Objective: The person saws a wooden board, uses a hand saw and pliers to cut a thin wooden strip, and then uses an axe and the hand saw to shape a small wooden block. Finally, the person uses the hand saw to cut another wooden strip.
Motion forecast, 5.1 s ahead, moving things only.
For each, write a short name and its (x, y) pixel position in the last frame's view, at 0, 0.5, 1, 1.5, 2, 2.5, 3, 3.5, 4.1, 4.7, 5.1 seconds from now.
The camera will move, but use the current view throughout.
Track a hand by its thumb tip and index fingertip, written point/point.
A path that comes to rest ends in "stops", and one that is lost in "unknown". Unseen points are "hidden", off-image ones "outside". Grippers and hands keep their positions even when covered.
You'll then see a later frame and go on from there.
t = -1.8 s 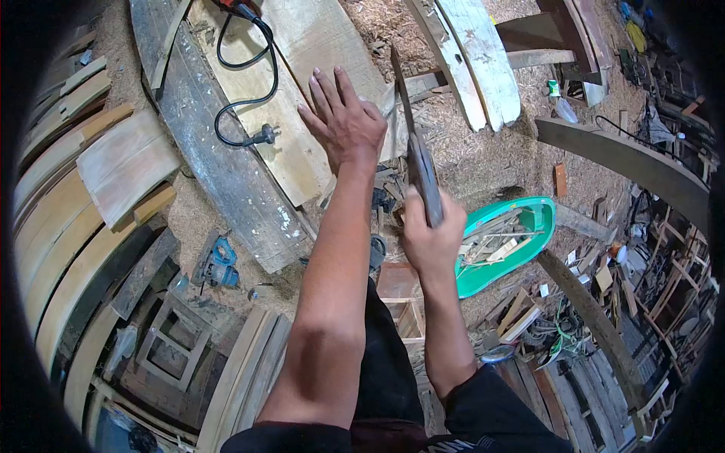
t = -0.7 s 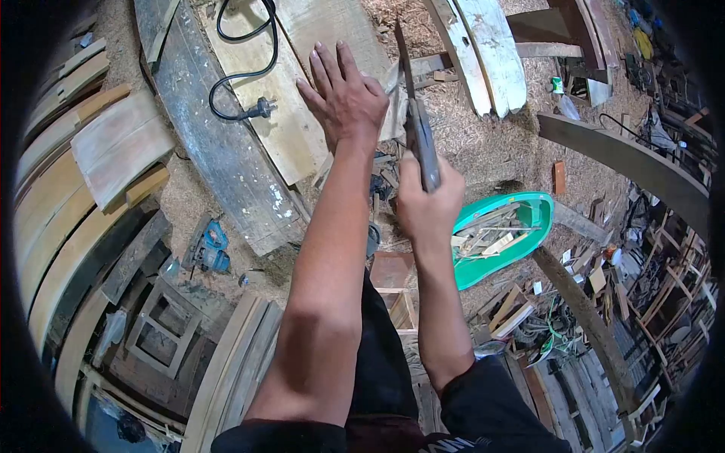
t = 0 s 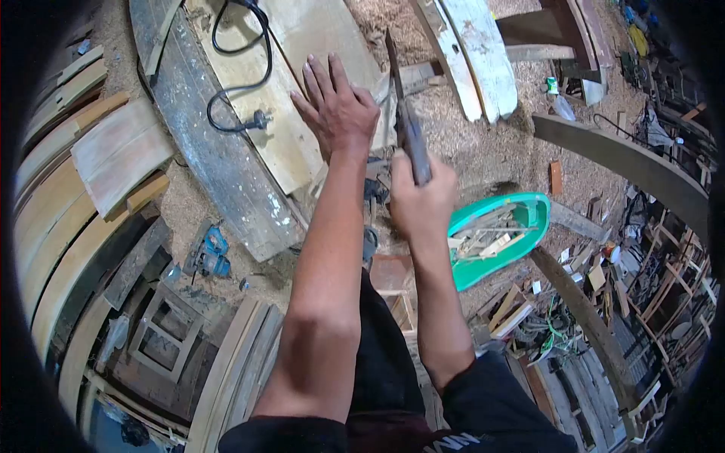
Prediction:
hand saw with dark wooden handle: (404, 108) (411, 106) (406, 116) (413, 154) (413, 160) (417, 122) (413, 132) (410, 151) (410, 169) (416, 148) (413, 153)
right hand: (404, 158)/(403, 173) (407, 155)/(409, 177) (395, 168)/(394, 182) (406, 210)/(405, 222) (405, 222)/(402, 236) (407, 173)/(407, 185) (406, 196)/(407, 212) (400, 212)/(401, 221) (398, 219)/(400, 238) (411, 192)/(409, 206) (403, 209)/(403, 220)

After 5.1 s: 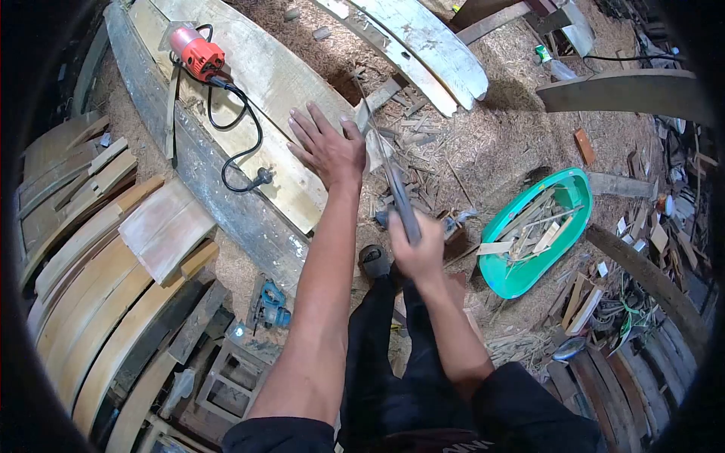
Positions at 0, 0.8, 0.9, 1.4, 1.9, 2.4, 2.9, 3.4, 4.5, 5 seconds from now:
hand saw with dark wooden handle: (387, 164) (390, 172) (393, 185) (381, 138) (380, 135) (393, 146) (349, 119) (345, 102) (360, 130) (412, 152)
right hand: (393, 219)/(399, 230) (396, 225)/(400, 234) (400, 237)/(403, 246) (390, 191)/(397, 207) (387, 183)/(395, 200) (396, 196)/(401, 212) (356, 169)/(365, 184) (360, 154)/(368, 171) (378, 175)/(392, 194) (454, 220)/(457, 247)

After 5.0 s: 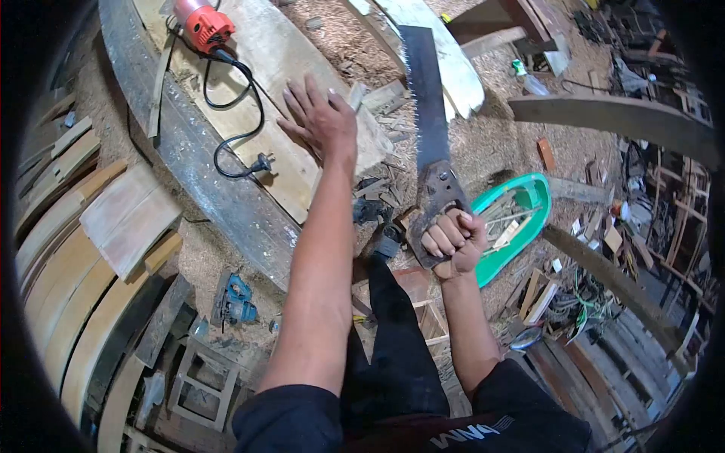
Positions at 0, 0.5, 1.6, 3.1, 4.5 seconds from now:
hand saw with dark wooden handle: (434, 153) (444, 259) hidden outside outside
left hand: (331, 93)/(306, 74) (421, 152)/(484, 142) unknown
right hand: (467, 213)/(468, 236) (490, 290)/(488, 329) unknown

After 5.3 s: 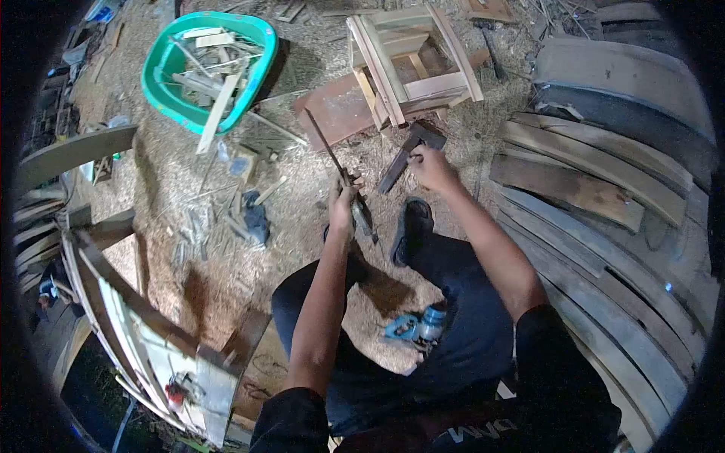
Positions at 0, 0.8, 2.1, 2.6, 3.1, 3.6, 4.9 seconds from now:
hand saw with dark wooden handle: (341, 173) (356, 103) (325, 128) (326, 129) (333, 122) (333, 125) (327, 124)
left hand: (349, 185)/(348, 173) (364, 116)/(360, 103) (328, 143)/(323, 137) (330, 143)/(326, 142) (329, 137)/(325, 131) (334, 138)/(331, 134) (329, 139)/(324, 133)
right hand: (407, 159)/(413, 155) (409, 70)/(410, 68) (339, 109)/(336, 105) (345, 109)/(340, 101) (362, 108)/(363, 108) (354, 115)/(361, 111) (353, 114)/(358, 112)

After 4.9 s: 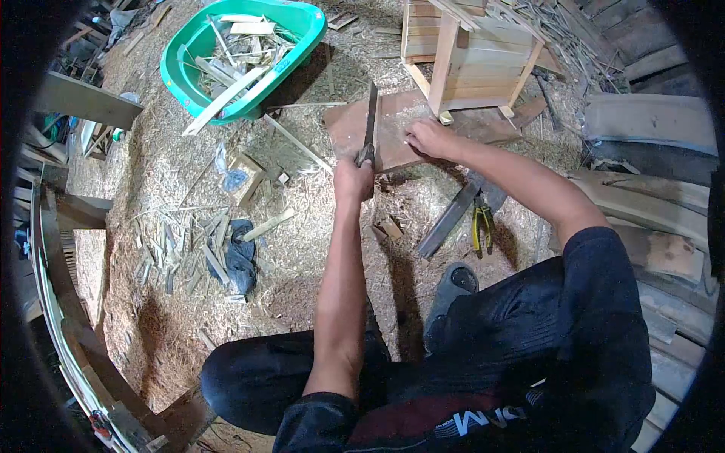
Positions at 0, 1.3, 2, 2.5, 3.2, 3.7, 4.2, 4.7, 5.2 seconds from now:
hand saw with dark wooden handle: (368, 142) (366, 110) (385, 23) (400, 24) (402, 53) (395, 63) (400, 113) (375, 141) (375, 142)
small axe with dark handle: (455, 211) (455, 211) (455, 211) (455, 211) (455, 211) (455, 211) (455, 211) (457, 211) (472, 210)
left hand: (367, 162)/(361, 154) (358, 145)/(350, 130) (370, 92)/(350, 49) (379, 101)/(362, 49) (391, 112)/(380, 70) (390, 116)/(380, 76) (393, 143)/(383, 126) (369, 157)/(360, 151) (370, 156)/(358, 152)
right hand: (405, 137)/(411, 137) (399, 118)/(399, 111) (403, 68)/(394, 58) (414, 70)/(406, 58) (425, 66)/(426, 51) (419, 76)/(426, 63) (418, 108)/(428, 104) (443, 203)/(465, 219) (456, 212)/(467, 201)

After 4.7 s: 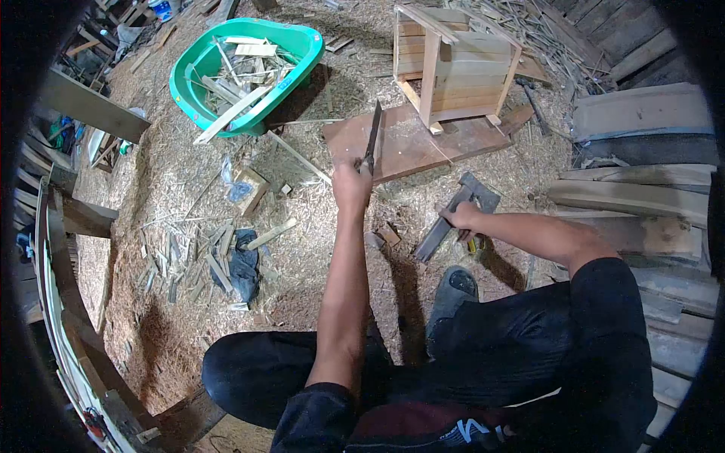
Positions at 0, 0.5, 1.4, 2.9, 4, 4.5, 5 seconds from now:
hand saw with dark wooden handle: (370, 149) (370, 151) (380, 152) (365, 147) (388, 143) (363, 160) (355, 161)
small axe with dark handle: (451, 214) (464, 212) (407, 140) (436, 205) stops
left hand: (365, 164)/(357, 160) (366, 164)/(355, 162) (371, 171)/(362, 169) (360, 162)/(351, 156) (373, 158)/(367, 149) (354, 181)/(348, 176) (340, 175)/(334, 171)
right hand: (437, 208)/(459, 223) (449, 215)/(461, 206) (419, 157)/(410, 134) (440, 216)/(440, 198) (387, 145)/(381, 137) (383, 149)/(384, 144) (380, 150)/(383, 147)

